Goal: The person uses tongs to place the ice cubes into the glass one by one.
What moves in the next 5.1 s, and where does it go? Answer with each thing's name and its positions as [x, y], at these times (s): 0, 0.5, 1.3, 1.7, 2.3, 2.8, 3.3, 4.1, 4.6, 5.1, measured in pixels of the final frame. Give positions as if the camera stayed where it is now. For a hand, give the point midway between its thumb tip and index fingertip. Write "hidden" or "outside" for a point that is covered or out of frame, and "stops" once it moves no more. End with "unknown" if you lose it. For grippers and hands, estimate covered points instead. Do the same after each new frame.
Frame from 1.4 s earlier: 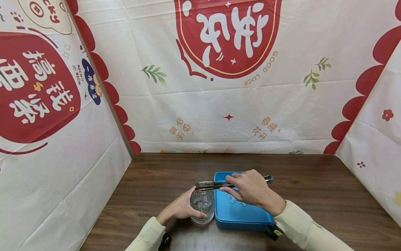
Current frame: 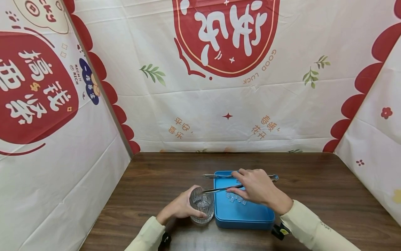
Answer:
metal tongs: [237, 182] [243, 180] [251, 180] [252, 183] [251, 186] stops
right hand: [237, 184] [243, 182] [251, 181] [251, 183] [250, 188] [251, 189] [254, 193] stops

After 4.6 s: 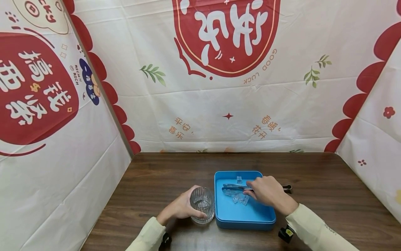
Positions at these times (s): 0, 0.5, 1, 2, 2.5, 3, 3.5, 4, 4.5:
metal tongs: [253, 188] [253, 188] [253, 186] [257, 178] [257, 174] [251, 174] [243, 178] [236, 181] [234, 184]
clear ice cube: [228, 190] [228, 189] [228, 186] [229, 174] [226, 170] [219, 171] [211, 177] [205, 181] [203, 184]
right hand: [255, 193] [255, 193] [256, 191] [258, 182] [256, 178] [249, 178] [241, 182] [237, 187] [236, 190]

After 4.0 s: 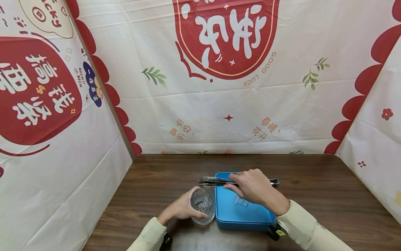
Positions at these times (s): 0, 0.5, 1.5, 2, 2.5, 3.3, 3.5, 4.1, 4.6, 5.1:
metal tongs: [236, 182] [234, 185] [234, 185] [243, 182] [257, 181] [265, 189] [265, 190] stops
clear ice cube: [238, 198] [238, 198] [238, 198] [238, 198] [238, 198] [238, 198] [238, 198] [238, 196] [236, 193] [236, 190]
right hand: [237, 187] [236, 190] [235, 190] [242, 185] [256, 184] [264, 190] [264, 192] [262, 192] stops

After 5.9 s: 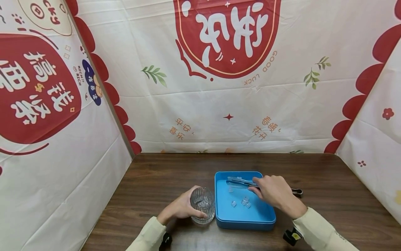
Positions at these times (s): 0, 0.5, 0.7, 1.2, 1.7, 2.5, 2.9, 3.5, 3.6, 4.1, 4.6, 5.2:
metal tongs: [260, 185] [257, 188] [255, 189] [255, 190] [255, 191] [256, 187] [258, 185] [258, 183] [258, 183] [256, 181] [251, 182] [240, 185]
clear ice cube: [231, 190] [231, 190] [231, 190] [231, 190] [229, 187] [229, 182] [229, 177] [228, 174] [228, 174] [224, 174] [219, 174] [207, 179]
right hand: [259, 188] [256, 190] [254, 189] [254, 189] [254, 190] [256, 187] [257, 183] [257, 182] [257, 182] [255, 182] [251, 183] [239, 186]

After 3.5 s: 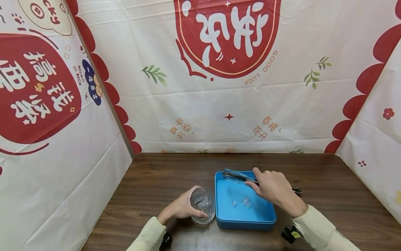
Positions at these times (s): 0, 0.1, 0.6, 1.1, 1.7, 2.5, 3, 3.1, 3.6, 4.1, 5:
metal tongs: [258, 183] [258, 183] [256, 181] [251, 182] [240, 185] [233, 188] [236, 187] [238, 187] [251, 188] [258, 195] [260, 200]
clear ice cube: [228, 174] [228, 174] [224, 174] [219, 174] [207, 179] hidden hidden hidden hidden hidden hidden
right hand: [258, 182] [257, 182] [255, 182] [251, 183] [239, 186] [232, 191] [235, 190] [237, 190] [250, 189] [256, 196] [258, 201]

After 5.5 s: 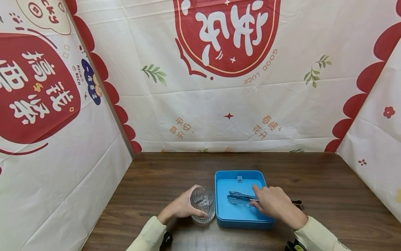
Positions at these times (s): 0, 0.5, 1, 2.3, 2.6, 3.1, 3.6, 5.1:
metal tongs: [261, 200] [261, 199] [260, 196] [261, 188] [261, 186] [261, 183] [257, 179] [233, 187]
clear ice cube: [232, 199] [232, 196] [230, 191] [230, 180] [230, 177] [229, 174] [224, 171] [201, 183]
right hand: [259, 201] [259, 199] [259, 197] [261, 188] [261, 187] [259, 182] [255, 180] [232, 189]

